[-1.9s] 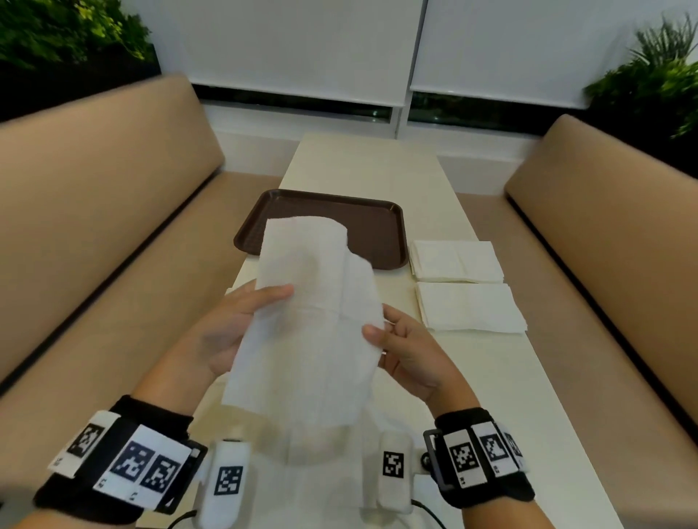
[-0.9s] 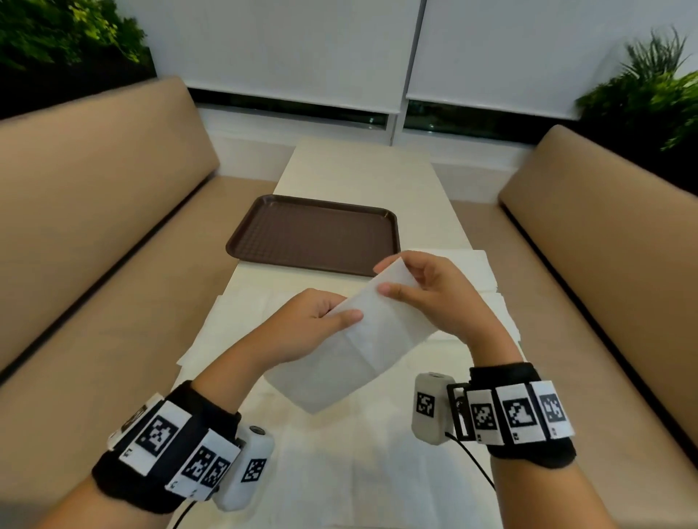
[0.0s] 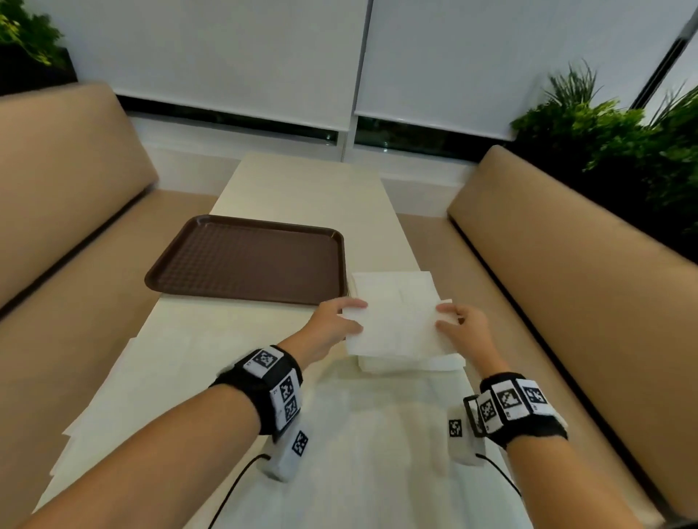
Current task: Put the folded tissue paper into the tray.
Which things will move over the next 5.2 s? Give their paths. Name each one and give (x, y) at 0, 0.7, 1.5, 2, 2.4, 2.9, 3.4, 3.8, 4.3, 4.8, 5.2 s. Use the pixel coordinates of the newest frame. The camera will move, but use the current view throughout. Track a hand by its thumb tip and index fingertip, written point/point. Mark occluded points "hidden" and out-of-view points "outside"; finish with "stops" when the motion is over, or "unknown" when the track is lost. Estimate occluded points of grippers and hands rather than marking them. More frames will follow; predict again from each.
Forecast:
white tissue paper: (399, 327) (363, 354) (363, 354) (363, 354) (363, 354) (363, 354) (363, 354) (363, 354) (363, 354) (363, 354) hidden
white tissue paper: hidden hidden (232, 379) (201, 404) (205, 385) (242, 354) (251, 370) (241, 417) (263, 396) (404, 323) (404, 340)
left hand: (360, 330)/(368, 310) (335, 364)/(348, 360) outside (32, 466)/(7, 399) (188, 336)/(203, 309) (189, 310)/(197, 291) (191, 346)/(208, 336) (147, 389)/(209, 361) (254, 333)/(284, 338) (365, 322)/(367, 303) (365, 346)/(372, 341)
right hand: (440, 324)/(434, 311) (378, 323)/(378, 304) (234, 355)/(244, 329) (198, 328)/(205, 329) (230, 267)/(239, 274) (319, 352)/(321, 317) (350, 332)/(333, 320) (376, 341)/(356, 347) (339, 341)/(338, 367) (434, 322)/(431, 305) (442, 348)/(434, 345)

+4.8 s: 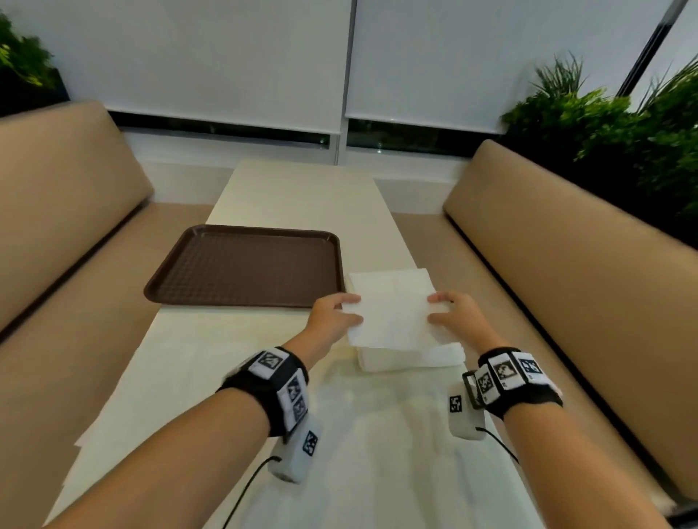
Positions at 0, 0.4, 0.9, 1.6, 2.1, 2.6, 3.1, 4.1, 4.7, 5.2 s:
white tissue paper: (399, 321) (402, 338) (386, 361) (386, 361) (386, 361) (386, 361) (386, 361) (386, 361) (386, 361) hidden
white tissue paper: hidden hidden hidden (224, 386) (173, 385) (201, 333) (298, 330) (296, 373) (391, 321) (405, 341)
left hand: (362, 322)/(363, 303) (364, 346)/(371, 340) (246, 416)/(263, 414) outside outside (184, 343)/(190, 280) (275, 345)/(299, 304) (296, 276)/(323, 307) (343, 313)/(354, 311) (374, 345)/(374, 335)
right hand: (430, 318)/(427, 302) (441, 344)/(433, 341) (291, 341)/(297, 325) (229, 355)/(235, 340) (219, 335)/(220, 335) (261, 265)/(261, 261) (346, 289)/(350, 268) (407, 262)/(394, 241) (450, 311)/(430, 299) (447, 352)/(438, 349)

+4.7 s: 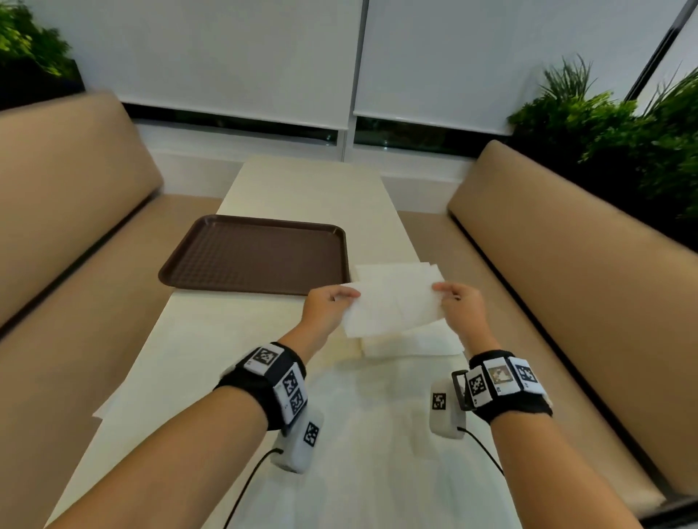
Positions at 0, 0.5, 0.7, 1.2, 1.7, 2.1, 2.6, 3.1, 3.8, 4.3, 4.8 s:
white tissue paper: (395, 305) (408, 327) (390, 333) (390, 333) (390, 333) (390, 333) (390, 333) (390, 333) (390, 333) (390, 333) hidden
white tissue paper: hidden hidden hidden (246, 361) (223, 361) (157, 329) (241, 304) (253, 352) (309, 331) (396, 308) (397, 340)
left hand: (349, 299)/(360, 296) (377, 332)/(378, 323) (353, 321)/(358, 312) (70, 526)/(81, 509) outside/(11, 510) (131, 365)/(78, 285) (235, 271)/(245, 253) (241, 290)/(289, 300) (283, 276)/(297, 273) (356, 316)/(365, 309) (354, 314)/(356, 303)
right hand: (452, 300)/(432, 288) (447, 340)/(439, 338) (406, 307)/(403, 289) (241, 350)/(260, 320) (242, 322)/(243, 321) (220, 283)/(215, 283) (303, 336)/(315, 313) (303, 285)/(298, 301) (389, 313)/(387, 311) (436, 310)/(433, 299) (425, 313)/(426, 293)

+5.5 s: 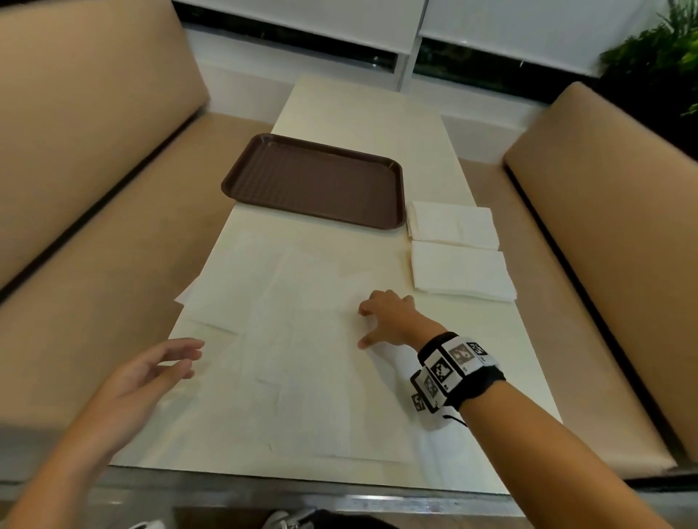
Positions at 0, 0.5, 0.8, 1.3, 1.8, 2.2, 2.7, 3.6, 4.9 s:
white tissue paper: (344, 354) (357, 327) (380, 270) (377, 225) (371, 269) (358, 274) (350, 288) (472, 250) (534, 272)
left hand: (198, 366)/(208, 350) (289, 315)/(268, 244) (344, 262)/(344, 240) (329, 203)/(334, 188) (294, 222)/(313, 232) (330, 234)/(340, 231) (348, 232)/(356, 239) (415, 248)/(425, 241) (187, 340)/(200, 326)
right hand: (355, 341)/(360, 313) (366, 287)/(363, 282) (403, 234)/(402, 221) (419, 253)/(427, 226) (439, 252)/(435, 248) (417, 223)/(387, 244) (352, 229)/(339, 237) (504, 255)/(496, 245) (374, 289)/(381, 288)

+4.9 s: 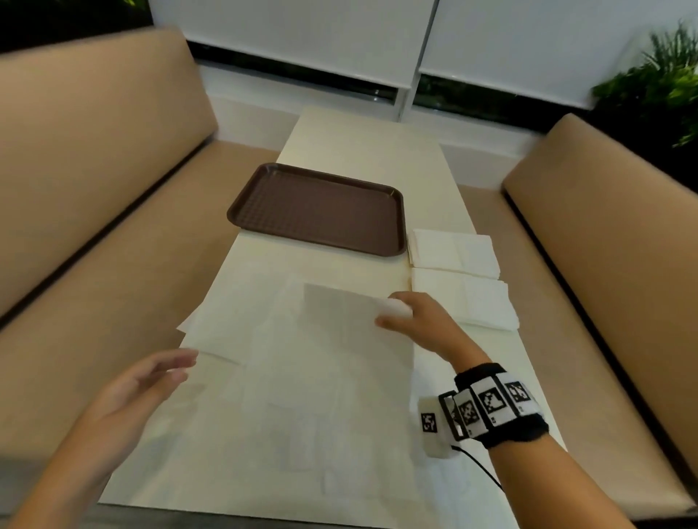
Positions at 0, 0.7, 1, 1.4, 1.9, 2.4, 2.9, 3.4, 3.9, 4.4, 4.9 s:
white tissue paper: (354, 338) (388, 272) (409, 294) (401, 297) (460, 257) (468, 295) stops
white tissue paper: hidden hidden hidden hidden hidden hidden hidden (260, 308) (260, 308) (268, 289) (335, 211)
left hand: (188, 372)/(202, 358) (350, 264)/(344, 242) (357, 272)/(398, 255) (387, 273)/(399, 266) (401, 258)/(411, 245) (424, 299)/(425, 293) (314, 308)/(328, 302) (51, 493)/(86, 468) (78, 466)/(100, 443) (86, 461)/(98, 443) (292, 245)/(292, 219)
right hand: (376, 318)/(382, 318) (427, 289)/(432, 243) (403, 291)/(399, 265) (448, 253)/(480, 218) (520, 271)/(506, 247) (468, 337)/(483, 334) (361, 268)/(360, 256) (277, 293)/(289, 277) (275, 280)/(287, 271) (277, 265)/(278, 263) (422, 172)/(428, 175)

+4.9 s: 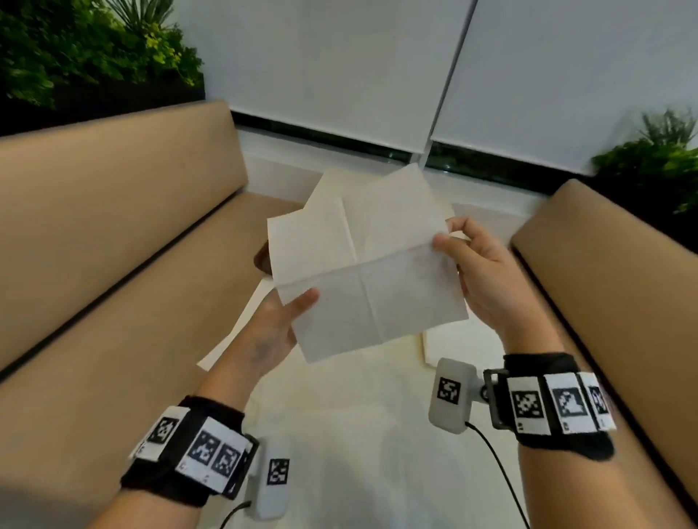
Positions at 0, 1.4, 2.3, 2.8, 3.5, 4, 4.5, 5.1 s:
white tissue paper: (363, 265) (408, 365) (483, 347) stops
white tissue paper: hidden hidden hidden (271, 347) (271, 309) (389, 278) (420, 311) (410, 356)
left hand: (327, 292)/(323, 268) (377, 303)/(396, 320) (444, 337)/(446, 329) (179, 451)/(187, 438) (168, 392)/(164, 356) (359, 291)/(356, 275) (365, 280)/(376, 274) (361, 329)/(371, 329)
right hand: (436, 235)/(442, 238) (450, 378)/(444, 372) (501, 343)/(502, 325) (277, 331)/(303, 315) (294, 294)/(294, 292) (448, 289)/(443, 262) (487, 320)/(479, 302) (460, 360)/(460, 353)

